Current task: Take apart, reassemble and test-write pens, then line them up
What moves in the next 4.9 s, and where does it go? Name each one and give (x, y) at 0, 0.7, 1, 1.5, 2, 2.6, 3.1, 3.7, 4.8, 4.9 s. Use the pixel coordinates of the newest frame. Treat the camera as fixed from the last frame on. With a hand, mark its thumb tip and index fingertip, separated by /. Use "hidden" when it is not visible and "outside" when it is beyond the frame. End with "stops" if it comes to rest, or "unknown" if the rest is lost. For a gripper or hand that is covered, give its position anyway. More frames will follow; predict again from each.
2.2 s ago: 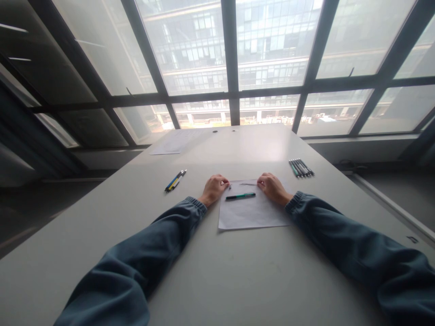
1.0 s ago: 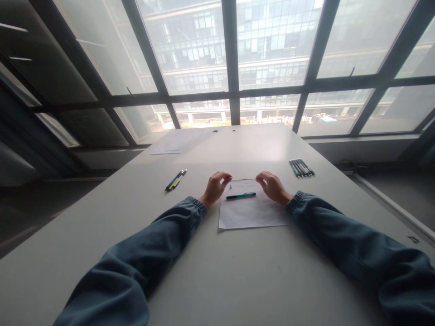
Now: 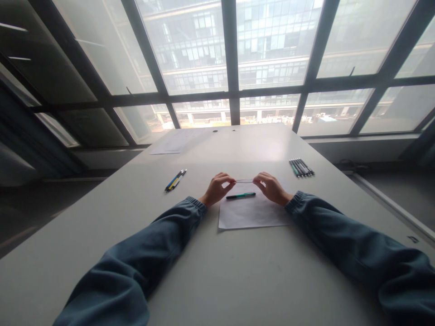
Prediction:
small pen tip cone: (230, 187) (230, 187) (230, 187) (230, 187) hidden hidden (233, 179) (235, 182) hidden hidden
left hand: (235, 182)/(236, 185) (238, 185)/(238, 187) (239, 187)/(240, 188) (241, 190)/(240, 177) (235, 185)/(231, 184) (233, 184)/(232, 184) (235, 180)/(235, 178) (236, 183)/(237, 183) (239, 187)/(239, 188) (238, 186)/(238, 187)

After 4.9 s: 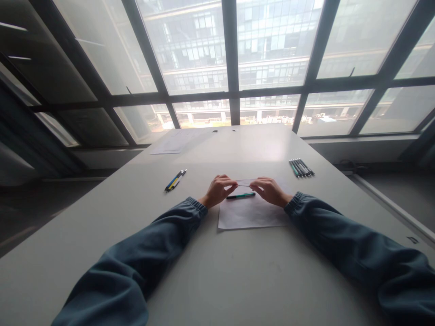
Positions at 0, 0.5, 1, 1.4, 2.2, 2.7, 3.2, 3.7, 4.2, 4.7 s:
green pen barrel with black grip: (241, 196) (241, 196) (240, 194) (251, 172) (258, 170) (257, 171) (257, 172) (251, 176) stops
thin pen refill: (243, 186) (235, 175) (235, 175) (234, 174) (230, 170) (232, 172) (233, 173) (234, 178) hidden hidden
left hand: (238, 186)/(238, 188) (230, 177)/(231, 179) (230, 177)/(231, 179) (229, 176)/(230, 179) (225, 173)/(226, 176) (226, 174)/(227, 178) (227, 176)/(228, 178) (231, 178)/(231, 181) stops
right hand: (252, 187)/(250, 189) (249, 195)/(249, 195) (249, 194)/(249, 197) (258, 175)/(256, 177) (264, 173)/(262, 172) (265, 174)/(262, 172) (265, 174)/(262, 173) (261, 176)/(256, 176) (257, 178)/(253, 178) (257, 179)/(254, 178)

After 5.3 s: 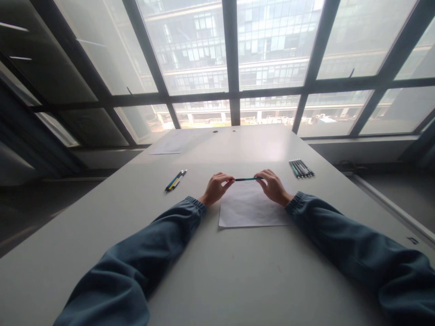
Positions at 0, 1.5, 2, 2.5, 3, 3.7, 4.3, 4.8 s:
right hand: (257, 179)/(254, 179) (258, 179)/(254, 178) (259, 178)/(256, 179) (258, 179)/(255, 178) (257, 180)/(254, 180) (257, 181)/(254, 181) (256, 181)/(254, 183) (257, 181)/(258, 190)

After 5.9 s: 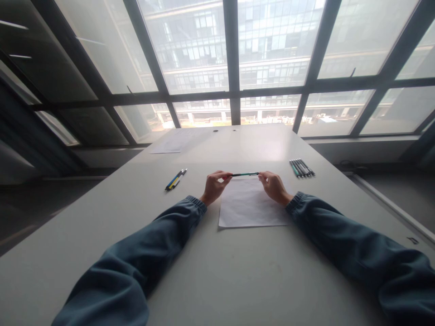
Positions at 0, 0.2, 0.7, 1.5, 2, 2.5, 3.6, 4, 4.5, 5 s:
left hand: (232, 177)/(233, 176) (233, 178)/(234, 177) (235, 179)/(235, 178) (235, 182)/(236, 180) (235, 181)/(236, 179) (236, 182)/(234, 173) (236, 181)/(234, 180) (234, 178)/(230, 189) (236, 181)/(235, 181) (233, 178)/(232, 188)
right hand: (260, 176)/(259, 180) (259, 177)/(258, 179) (257, 178)/(256, 176) (259, 177)/(256, 179) (254, 183)/(255, 181) stops

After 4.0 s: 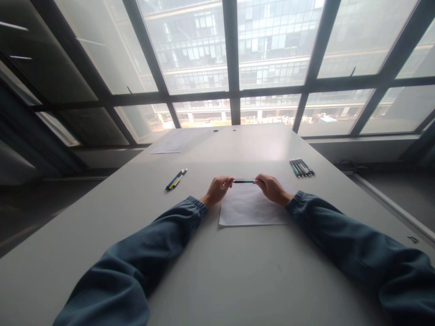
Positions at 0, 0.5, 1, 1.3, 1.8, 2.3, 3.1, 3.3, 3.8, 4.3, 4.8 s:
green pen barrel with black grip: (247, 182) (248, 181) (247, 182) (248, 182) (248, 183) (248, 176) (271, 179) (271, 180) (270, 174) (268, 172) (265, 178)
small pen tip cone: hidden hidden hidden hidden hidden hidden (262, 192) (261, 193) (257, 178) (250, 174) (251, 190)
left hand: (234, 178)/(230, 189) (236, 181)/(235, 181) (233, 178)/(232, 188) (236, 180)/(233, 188) (237, 182)/(236, 185) (237, 184)/(236, 189) (232, 183)/(236, 182) (233, 184)/(236, 183) (238, 193)/(242, 187) (244, 203)/(245, 192) (248, 205)/(249, 188)
right hand: (255, 181)/(256, 184) (256, 181)/(257, 185) (256, 181)/(256, 185) (256, 181)/(257, 185) (257, 182)/(258, 187) (261, 170)/(256, 170) (278, 163)/(280, 174) (277, 164)/(281, 174) (275, 162)/(267, 169) (262, 171)/(258, 172) (249, 182)/(256, 187)

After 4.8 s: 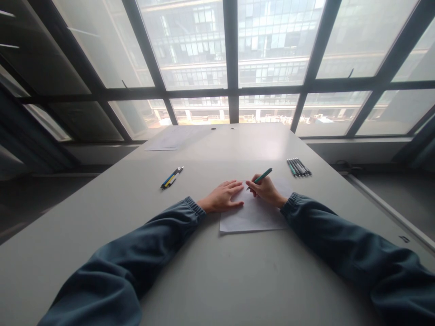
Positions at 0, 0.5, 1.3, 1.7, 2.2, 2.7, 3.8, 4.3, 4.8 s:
green pen barrel with black grip: (261, 177) (260, 179) (260, 179) (262, 179) (256, 184) (246, 177) (252, 165) (311, 162) (308, 165)
small pen tip cone: (247, 189) (249, 191) (249, 192) (247, 188) hidden hidden (237, 161) hidden hidden
left hand: (243, 205)/(246, 188) (243, 204)/(246, 187) (243, 204)/(246, 187) (243, 200)/(244, 184) (239, 187)/(239, 186) (234, 180)/(234, 181) (226, 175)/(226, 168) (226, 177)/(230, 175) (227, 177)/(231, 179)
right hand: (245, 182)/(253, 186) (247, 185)/(253, 187) (250, 185)/(254, 187) (246, 183)/(252, 185) (248, 185)/(247, 184) (258, 170)/(254, 168) (265, 168)/(261, 167) (315, 167)/(316, 167) (312, 168)/(314, 169)

